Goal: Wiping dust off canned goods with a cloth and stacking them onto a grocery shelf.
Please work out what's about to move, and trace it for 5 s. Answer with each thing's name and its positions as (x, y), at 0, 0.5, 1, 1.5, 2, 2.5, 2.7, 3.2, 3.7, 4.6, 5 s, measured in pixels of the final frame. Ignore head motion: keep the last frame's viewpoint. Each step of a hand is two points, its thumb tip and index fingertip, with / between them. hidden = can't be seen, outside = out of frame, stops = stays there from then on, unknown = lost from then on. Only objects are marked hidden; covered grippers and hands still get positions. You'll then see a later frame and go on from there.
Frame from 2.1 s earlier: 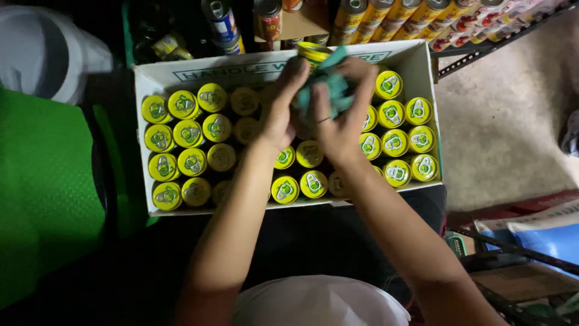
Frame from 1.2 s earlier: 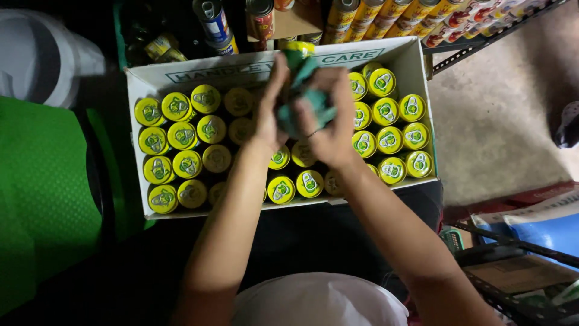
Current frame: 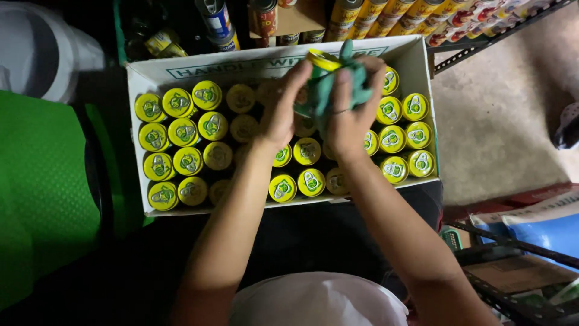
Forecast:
teal cloth: (333, 89) (334, 90) (328, 92) (318, 86) (327, 86) (308, 95) (323, 89) (314, 96) (337, 82) (323, 92) (320, 97)
yellow-green sardine can: (318, 72) (308, 79) (304, 75) (281, 53) (292, 54) (286, 53) (290, 54) (289, 56) (260, 44) (287, 64) (287, 62)
left hand: (307, 70)/(319, 64) (287, 66)/(304, 52) (288, 59)/(315, 62) (256, 54)/(305, 46) (285, 60)/(310, 50) (263, 54)/(310, 58) (281, 59)/(307, 52) (275, 60)/(312, 64) (285, 64)/(255, 25) (305, 78)/(296, 47) (307, 82)/(298, 51)
right hand: (342, 75)/(353, 64) (336, 73)/(345, 66) (324, 81)/(334, 67) (314, 80)/(322, 67) (321, 75)/(331, 56) (306, 89)/(311, 76) (322, 79)/(328, 71) (308, 95)/(311, 80) (369, 66)/(355, 65) (312, 78)/(315, 67) (302, 87)/(307, 73)

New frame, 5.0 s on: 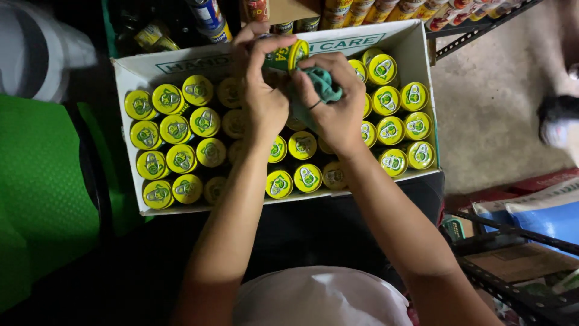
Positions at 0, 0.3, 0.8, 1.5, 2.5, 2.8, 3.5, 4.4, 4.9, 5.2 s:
teal cloth: (317, 91) (326, 83) (326, 84) (326, 82) (323, 88) (303, 111) (304, 123) stops
yellow-green sardine can: (282, 54) (288, 62) (286, 61) (287, 58) (285, 52) (276, 38) (294, 60) (311, 15) outside outside
left hand: (303, 75)/(292, 43) (294, 86)/(301, 49) (293, 85)/(297, 47) (298, 77)/(298, 42) (297, 74)/(288, 32) (296, 56)/(253, 21) (264, 48)/(270, 38) (318, 34)/(284, 6) outside outside
right hand: (297, 81)/(303, 66) (323, 61)/(325, 52) (312, 65)/(319, 54) (316, 65)/(334, 37) (313, 75)/(315, 65) (317, 77)/(299, 82) (304, 72)/(298, 68) (328, 6)/(322, 32) outside outside

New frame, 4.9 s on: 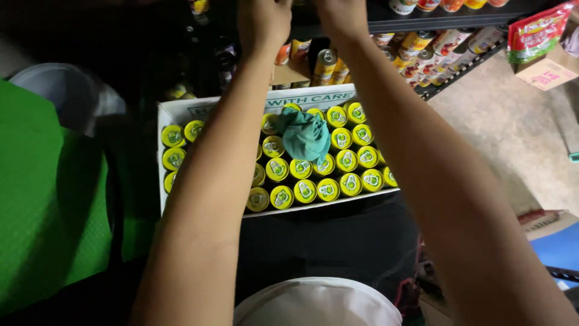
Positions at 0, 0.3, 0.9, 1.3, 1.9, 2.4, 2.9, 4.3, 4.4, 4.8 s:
teal cloth: (305, 136) (305, 136) (305, 136) (307, 137) (336, 117) (343, 104) (302, 105) (314, 116) (320, 114) (319, 113)
yellow-green sardine can: (298, 36) (296, 6) hidden hidden hidden outside hidden hidden hidden hidden
yellow-green sardine can: (291, 111) (291, 111) (291, 111) (291, 111) (302, 98) (297, 88) (284, 103) (300, 109) stops
left hand: outside (296, 9)/(274, 8) (286, 61)/(281, 41) (284, 122)/(290, 104) (294, 119)/(299, 84) (284, 79)/(278, 71) (273, 95)/(277, 94) (302, 108)/(295, 102) (306, 103)/(305, 100) (293, 111)/(304, 111)
right hand: outside/(319, 7) (305, 5)/outside (309, 71)/(314, 55) (297, 151)/(294, 127) (327, 122)/(336, 104) (341, 95)/(347, 84) (293, 116)/(302, 95) (311, 116)/(321, 107) (325, 104)/(329, 102) (319, 107)/(328, 101)

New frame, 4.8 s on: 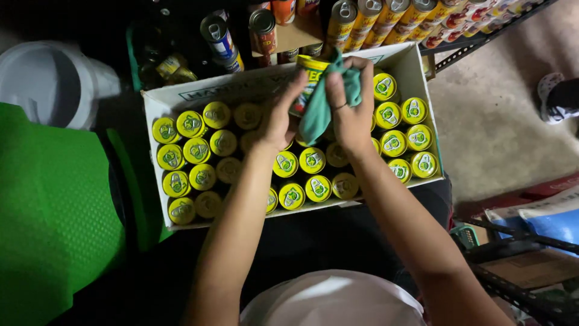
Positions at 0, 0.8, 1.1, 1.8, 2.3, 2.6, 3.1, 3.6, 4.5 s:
teal cloth: (327, 100) (317, 110) (319, 108) (322, 105) (317, 107) (317, 107) (316, 114) (316, 114) (339, 109)
yellow-green sardine can: (308, 84) (301, 69) (305, 76) (305, 83) (288, 69) (284, 67) (286, 65) (291, 65) (318, 89)
left hand: (299, 82)/(314, 77) (298, 78)/(310, 66) (286, 76)/(303, 70) (291, 77)/(303, 65) (287, 70)/(310, 65) (283, 71)/(307, 58) (285, 72)/(303, 57) (291, 60)/(303, 59) (336, 107)/(328, 63)
right hand: (330, 79)/(342, 70) (309, 102)/(324, 87) (316, 95)/(332, 79) (328, 84)/(338, 72) (317, 92)/(326, 67) (315, 91)/(321, 70) (315, 102)/(319, 80) (306, 95)/(314, 82) (328, 113)/(337, 87)

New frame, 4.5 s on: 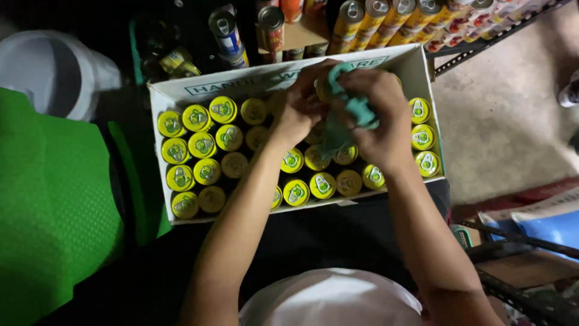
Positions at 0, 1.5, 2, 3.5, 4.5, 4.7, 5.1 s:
teal cloth: (346, 109) (333, 118) (346, 126) (373, 139) stops
yellow-green sardine can: (326, 87) (321, 89) (328, 99) (336, 74) outside outside outside
left hand: (338, 107)/(332, 63) (341, 114)/(334, 78) (342, 116)/(342, 79) (320, 78)/(321, 60) outside outside outside
right hand: (336, 112)/(344, 86) (318, 151)/(318, 113) (340, 137)/(335, 120) (324, 101)/(340, 73) outside outside outside

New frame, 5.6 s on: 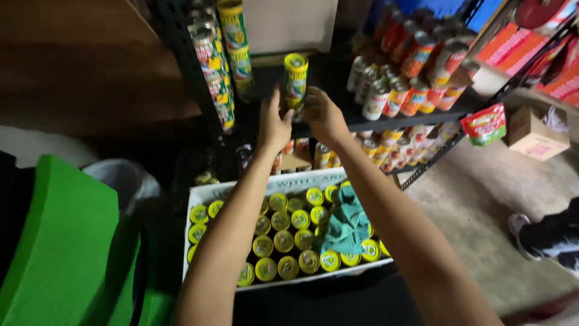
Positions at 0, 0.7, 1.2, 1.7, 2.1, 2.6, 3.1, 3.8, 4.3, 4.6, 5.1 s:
teal cloth: (345, 225) (346, 230) (363, 227) (362, 227) (363, 228) (377, 230) (375, 229) (375, 231) (368, 232) (360, 235) (295, 208)
yellow-green sardine can: (296, 204) (296, 204) (296, 204) (296, 204) (296, 204) (296, 204) (296, 204) (302, 211) (303, 178) (295, 189) hidden
left hand: (291, 113)/(277, 86) (352, 194)/(353, 183) (326, 185)/(308, 195) (308, 200)/(290, 200) (295, 220)/(278, 201) (284, 198)/(296, 203) (296, 209)/(304, 206) (296, 200)/(296, 208) (297, 198)/(289, 177) (286, 183)/(302, 179) (295, 207)/(305, 205)
right hand: (297, 115)/(306, 90) (349, 219)/(353, 206) (372, 214)/(382, 203) (373, 214)/(383, 204) (374, 215)/(385, 206) (398, 216)/(403, 208) (397, 210)/(404, 207) (391, 212)/(396, 207) (388, 216)/(393, 208) (372, 215)/(381, 208) (290, 220)/(290, 202)

